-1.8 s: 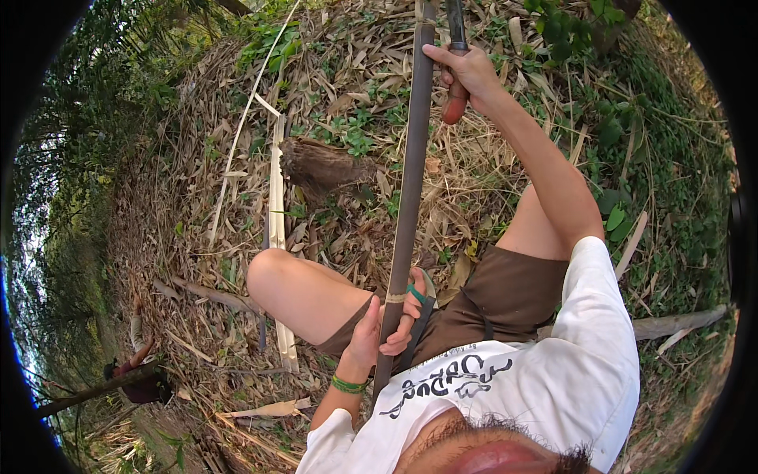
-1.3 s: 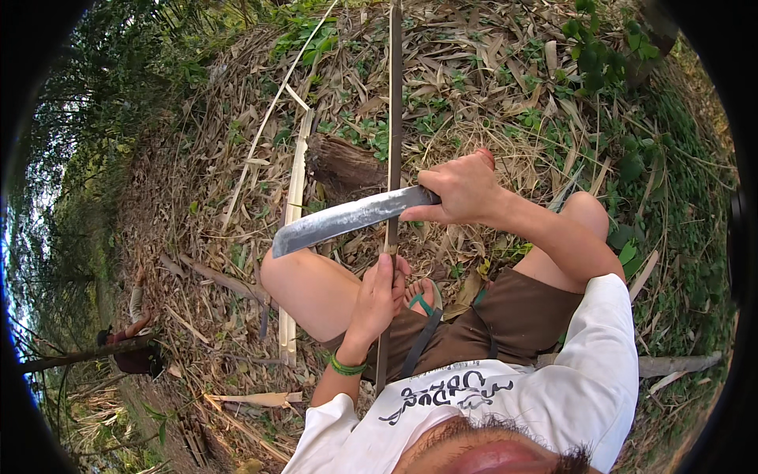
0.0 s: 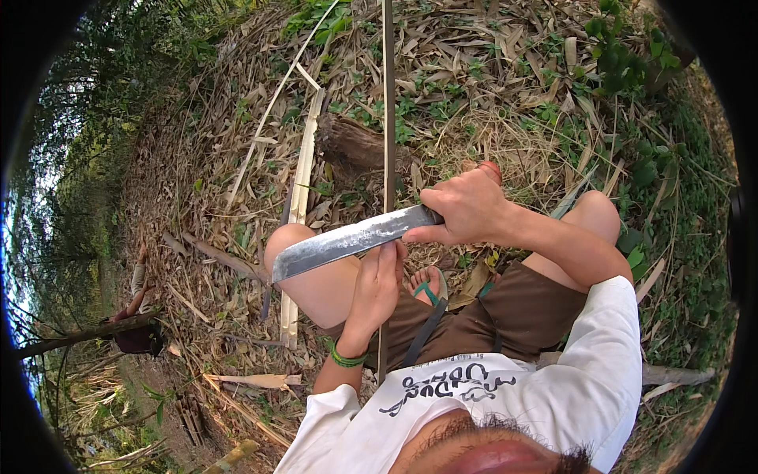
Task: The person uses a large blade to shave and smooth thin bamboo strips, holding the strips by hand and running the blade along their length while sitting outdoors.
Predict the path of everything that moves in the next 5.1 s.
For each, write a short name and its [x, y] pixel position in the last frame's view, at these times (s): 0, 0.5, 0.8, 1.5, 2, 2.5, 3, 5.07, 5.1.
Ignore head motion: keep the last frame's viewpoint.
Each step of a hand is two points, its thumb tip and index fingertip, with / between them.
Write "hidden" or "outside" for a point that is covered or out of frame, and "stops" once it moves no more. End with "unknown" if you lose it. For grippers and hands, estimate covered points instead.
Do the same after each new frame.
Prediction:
long flat bamboo strip: [388, 207] [392, 232] [391, 230] [398, 232] [395, 243] [403, 271] [401, 276] [389, 250] [391, 249]
machete with reddish handle: [383, 229] [384, 214] [387, 207] [387, 192] [401, 142] [446, 64] [531, 46] [437, 67] [449, 52]
left hand: [387, 239]/[402, 259] [392, 239]/[406, 257] [392, 238]/[406, 256] [397, 265]/[407, 282] [394, 280]/[402, 295] [387, 318]/[398, 335] [378, 325]/[397, 347] [393, 300]/[384, 314] [394, 304]/[384, 316]
right hand: [410, 238]/[451, 210] [418, 223]/[458, 197] [418, 213]/[458, 184] [421, 199]/[461, 179] [434, 158]/[470, 150] [479, 80]/[506, 91] [533, 60]/[543, 94] [466, 102]/[500, 109] [476, 85]/[508, 97]

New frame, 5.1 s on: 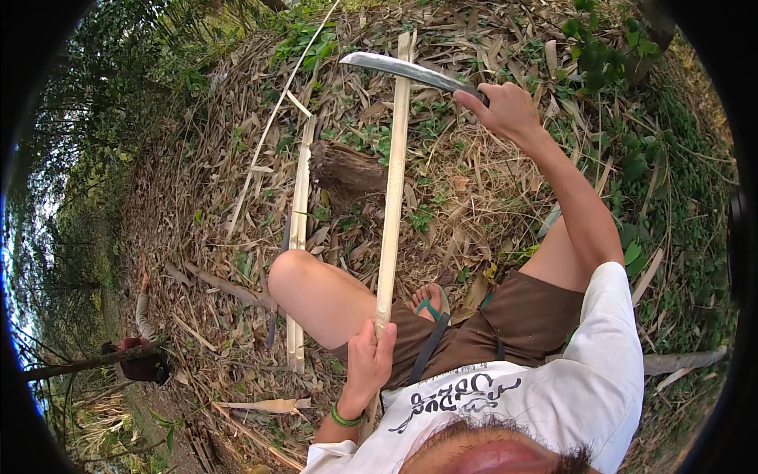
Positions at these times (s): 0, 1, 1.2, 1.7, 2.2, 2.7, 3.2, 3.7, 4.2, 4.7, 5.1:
long flat bamboo strip: [386, 273] [386, 279] [385, 279] [387, 290] [393, 285] [422, 279] [430, 268] [409, 262] [390, 255] [382, 261] [382, 255]
machete with reddish handle: [426, 76] [404, 131] [395, 176] [411, 111] [465, 54] [493, 62] [500, 62] [465, 78] [399, 144] [382, 193] [385, 224]
left hand: [393, 325]/[385, 338] [393, 328]/[384, 341] [394, 330]/[385, 343] [393, 341]/[384, 354] [374, 340]/[384, 361] [389, 326]/[398, 353] [410, 332]/[412, 343] [403, 311]/[408, 317] [394, 302]/[400, 314] [389, 301]/[393, 312] [389, 289]/[395, 300]
right hand: [454, 106]/[487, 113] [440, 144]/[474, 135] [432, 166]/[467, 155] [446, 128]/[478, 127] [482, 85]/[496, 116] [467, 94]/[465, 103] [482, 91]/[476, 97] [459, 109]/[471, 126] [429, 168]/[465, 158] [418, 204]/[452, 187] [414, 235]/[449, 206]

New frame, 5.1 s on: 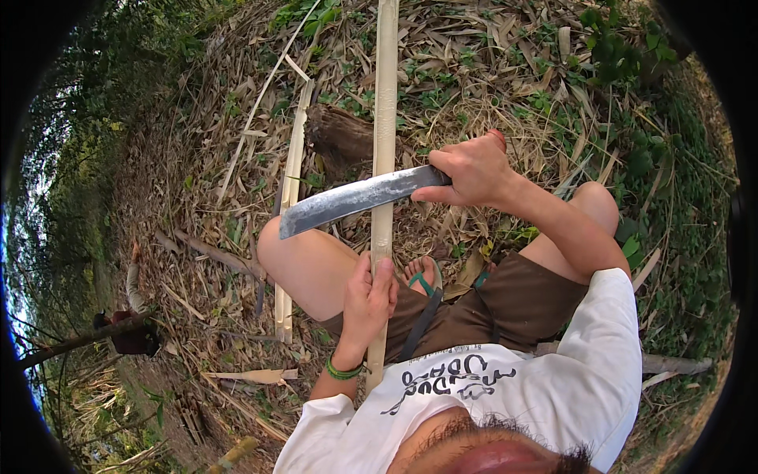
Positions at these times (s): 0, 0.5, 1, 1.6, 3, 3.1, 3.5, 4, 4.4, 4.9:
long flat bamboo strip: [381, 223] [385, 220] [385, 216] [392, 226] [393, 253] [385, 251] [388, 232] [388, 246] [374, 246] [372, 211]
machete with reddish handle: [386, 190] [392, 149] [389, 144] [412, 108] [463, 37] [454, 40] [464, 38] [445, 42] [506, 15] [434, 41]
left hand: [386, 259]/[392, 271] [393, 262]/[396, 275] [390, 274]/[393, 285] [390, 289]/[393, 301] [383, 322]/[381, 335] [379, 312]/[381, 323] [380, 294]/[383, 308] [375, 305]/[380, 324] [352, 306]/[364, 333] [350, 258]/[372, 290]
right hand: [417, 203]/[454, 175] [424, 165]/[463, 149] [426, 156]/[462, 141] [444, 124]/[479, 121] [490, 62]/[515, 83] [487, 66]/[506, 91] [486, 72]/[501, 104] [475, 74]/[501, 91] [518, 47]/[519, 83] [464, 80]/[475, 102]

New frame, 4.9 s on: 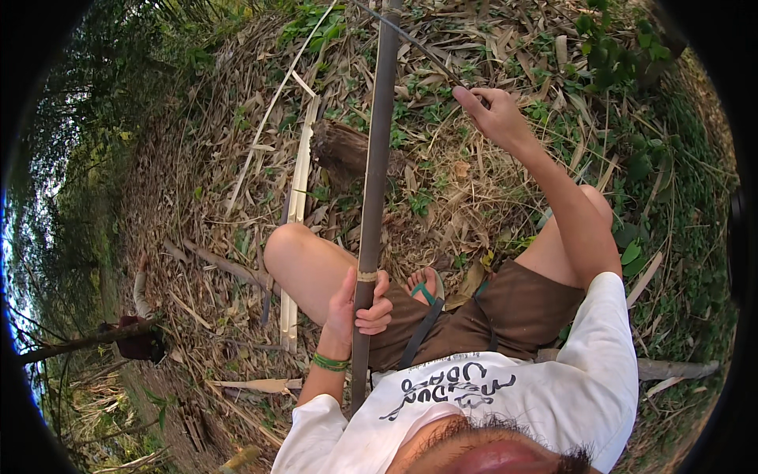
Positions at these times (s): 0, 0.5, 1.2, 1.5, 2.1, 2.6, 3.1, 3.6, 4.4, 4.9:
long flat bamboo strip: [372, 219] [367, 207] [370, 225] [371, 243] [389, 253] [401, 269] [386, 254] [244, 212] [123, 223] [290, 188]
machete with reddish handle: [429, 56] [391, 117] [391, 140] [399, 96] [413, 111] [454, 48] [442, 73] [479, 28] [449, 41] [487, 43]
left hand: [350, 264]/[371, 295] [348, 255]/[376, 277] [378, 274]/[374, 275] [383, 302]/[375, 293] [393, 317]/[387, 302] [396, 336]/[387, 327] [385, 301]/[382, 307] [258, 247]/[262, 246] [84, 303]/[87, 274] [183, 270]/[214, 257]
right hand: [457, 93]/[470, 113] [423, 144]/[456, 145] [420, 155]/[455, 141] [436, 120]/[469, 121] [444, 130]/[476, 123] [478, 82]/[495, 96] [473, 100]/[497, 111] [495, 57]/[507, 89] [443, 92]/[456, 104] [443, 74]/[442, 84]

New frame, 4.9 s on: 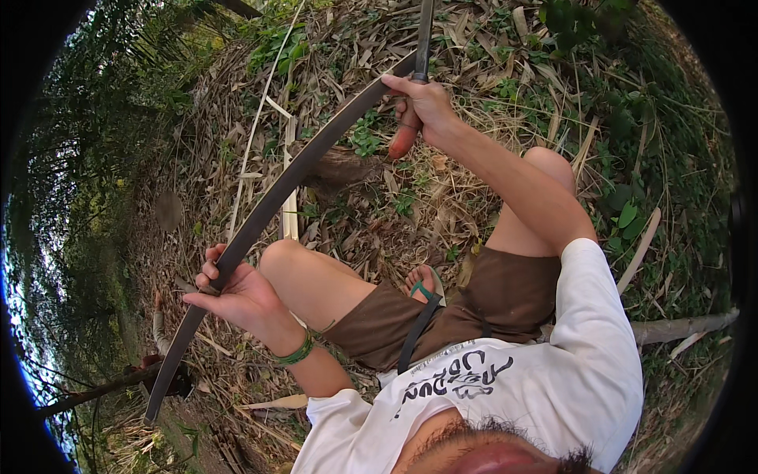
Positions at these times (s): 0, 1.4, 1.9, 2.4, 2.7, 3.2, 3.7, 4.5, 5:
long flat bamboo strip: [261, 217] [258, 250] [215, 227] [304, 75] [386, 53] [363, 90] [205, 204] [221, 293] [215, 301]
machete with reddish handle: [424, 36] [406, 93] [381, 75] [370, 55] [436, 16] [460, 17] [381, 130] [431, 132] [386, 130]
left hand: [184, 303]/[208, 287] [144, 325]/[168, 287] [64, 338]/[80, 276] [123, 28]/[147, 2] [362, 158]/[393, 162] [294, 157]/[318, 130] [121, 251]/[139, 241] [93, 426]/[83, 348] [154, 405]/[153, 335]
right hand: [386, 78]/[390, 87] [422, 115]/[433, 108] [385, 114]/[408, 109] [351, 108]/[366, 101] [392, 48]/[406, 50] [431, 15]/[431, 28] [373, 140]/[387, 148] [453, 144]/[454, 142] [400, 147]/[428, 156]

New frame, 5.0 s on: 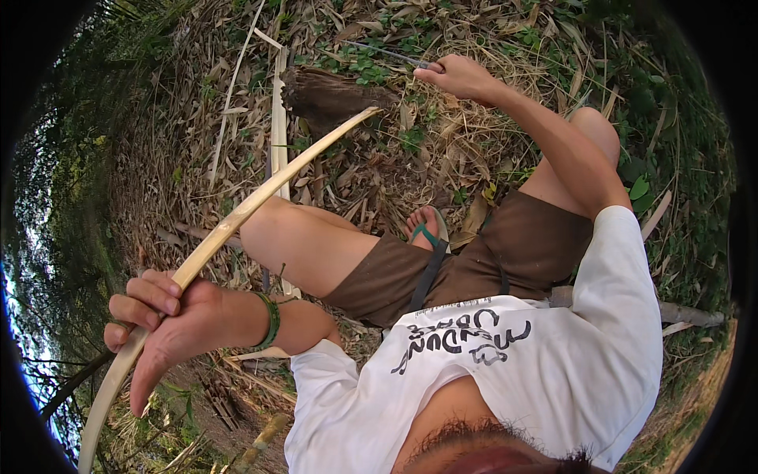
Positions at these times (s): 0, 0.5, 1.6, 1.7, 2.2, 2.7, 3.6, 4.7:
long flat bamboo strip: [195, 262] [183, 195] [179, 184] [179, 178] [191, 181] [195, 155] [165, 172] [172, 148]
machete with reddish handle: [400, 57] [370, 85] [401, 21] [369, 103] [376, 107] [372, 98] [355, 101] [387, 86]
left hand: [140, 415]/[123, 323] [102, 316]/[120, 230] [88, 309]/[108, 238] [93, 295]/[116, 228] [94, 310]/[114, 241] [96, 278]/[124, 206] [67, 330]/[84, 248] [57, 280]/[92, 197]
right hand: [416, 76]/[445, 89] [389, 100]/[412, 123] [395, 77]/[381, 107] [392, 132]/[397, 156] [398, 134]/[408, 162] [395, 123]/[405, 150] [380, 128]/[391, 155] [407, 113]/[409, 144]

